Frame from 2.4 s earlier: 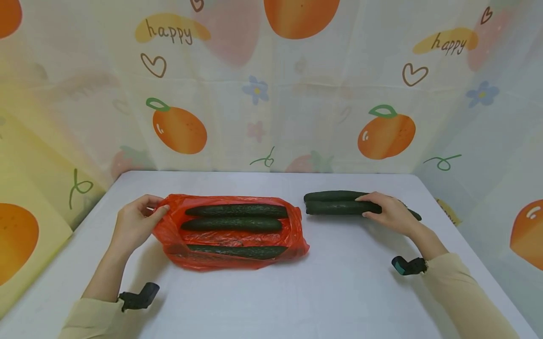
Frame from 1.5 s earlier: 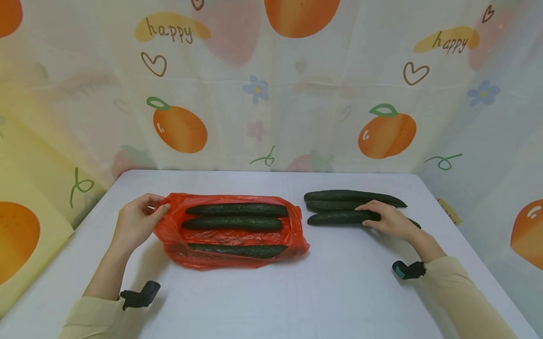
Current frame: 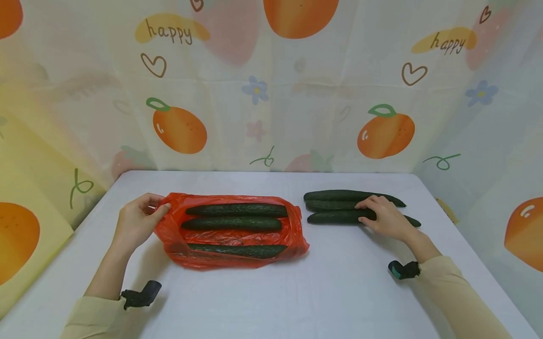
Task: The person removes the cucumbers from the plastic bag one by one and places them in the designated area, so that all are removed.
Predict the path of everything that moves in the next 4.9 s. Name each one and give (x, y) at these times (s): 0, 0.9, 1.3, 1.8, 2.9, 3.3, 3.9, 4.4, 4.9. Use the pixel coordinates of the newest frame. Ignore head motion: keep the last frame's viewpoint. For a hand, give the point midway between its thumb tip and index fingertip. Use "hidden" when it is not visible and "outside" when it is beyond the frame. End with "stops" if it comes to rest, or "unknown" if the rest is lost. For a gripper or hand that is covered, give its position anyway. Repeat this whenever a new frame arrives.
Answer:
right hand: (352, 214) (324, 207) (304, 205) (276, 202) (230, 214) (227, 217) stops

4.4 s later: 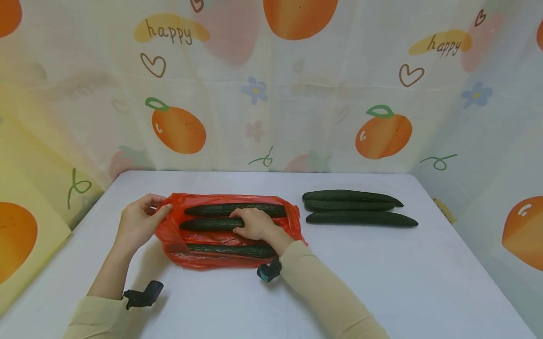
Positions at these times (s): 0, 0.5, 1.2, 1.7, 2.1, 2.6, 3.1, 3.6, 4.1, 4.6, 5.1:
dark green cucumber: (231, 224) (231, 220) (231, 215) (229, 210) (236, 206) (254, 207) (274, 207) (298, 207) (321, 212) (341, 210) (358, 210)
right hand: (227, 222) (228, 219) (232, 214) (231, 210) (238, 205) (253, 205) (272, 206) (295, 208) (316, 212) (335, 212) (353, 213)

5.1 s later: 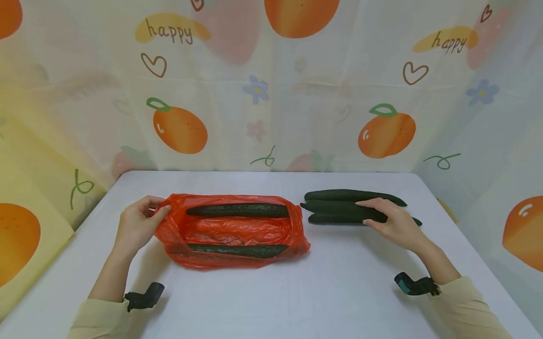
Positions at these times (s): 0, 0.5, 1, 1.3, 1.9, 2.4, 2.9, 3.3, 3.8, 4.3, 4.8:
dark green cucumber: (361, 210) (365, 221) (363, 226) (364, 228) (363, 228) (362, 227) (363, 232) (363, 231) stops
right hand: (356, 213) (361, 223) (362, 227) (361, 227) (361, 229) (360, 227) (358, 223) (355, 230) (354, 226) (350, 222) (337, 217)

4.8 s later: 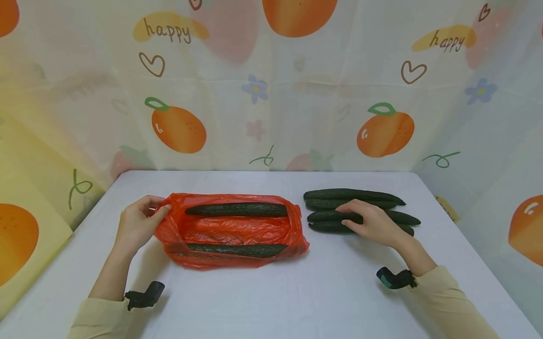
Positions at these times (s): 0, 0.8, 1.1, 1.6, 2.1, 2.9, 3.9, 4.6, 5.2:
long dark green cucumber: (235, 250) (235, 250) (235, 250) (235, 250) (235, 250) (237, 251) (231, 233) (216, 225) (200, 225)
right hand: (335, 216) (296, 211) (274, 217) (246, 231) (226, 242) (222, 251) (226, 233) (213, 225) (203, 227)

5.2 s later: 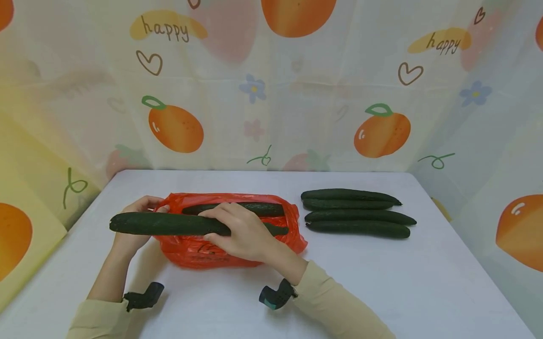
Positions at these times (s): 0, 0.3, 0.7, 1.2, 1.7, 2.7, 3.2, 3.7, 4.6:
long dark green cucumber: (197, 225) (214, 224) (246, 219) (277, 218) (303, 220) (350, 216) (364, 223) (371, 230) (371, 239)
right hand: (200, 226) (214, 223) (240, 218) (267, 217) (290, 219) (337, 216) (352, 224) (357, 232) (356, 240)

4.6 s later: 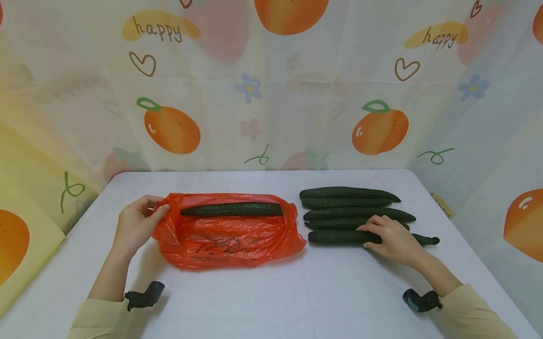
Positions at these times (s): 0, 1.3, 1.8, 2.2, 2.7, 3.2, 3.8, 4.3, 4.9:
right hand: (355, 238) (353, 239) (353, 237) (351, 238) (351, 237) (343, 229) (317, 220) (289, 213) (252, 212)

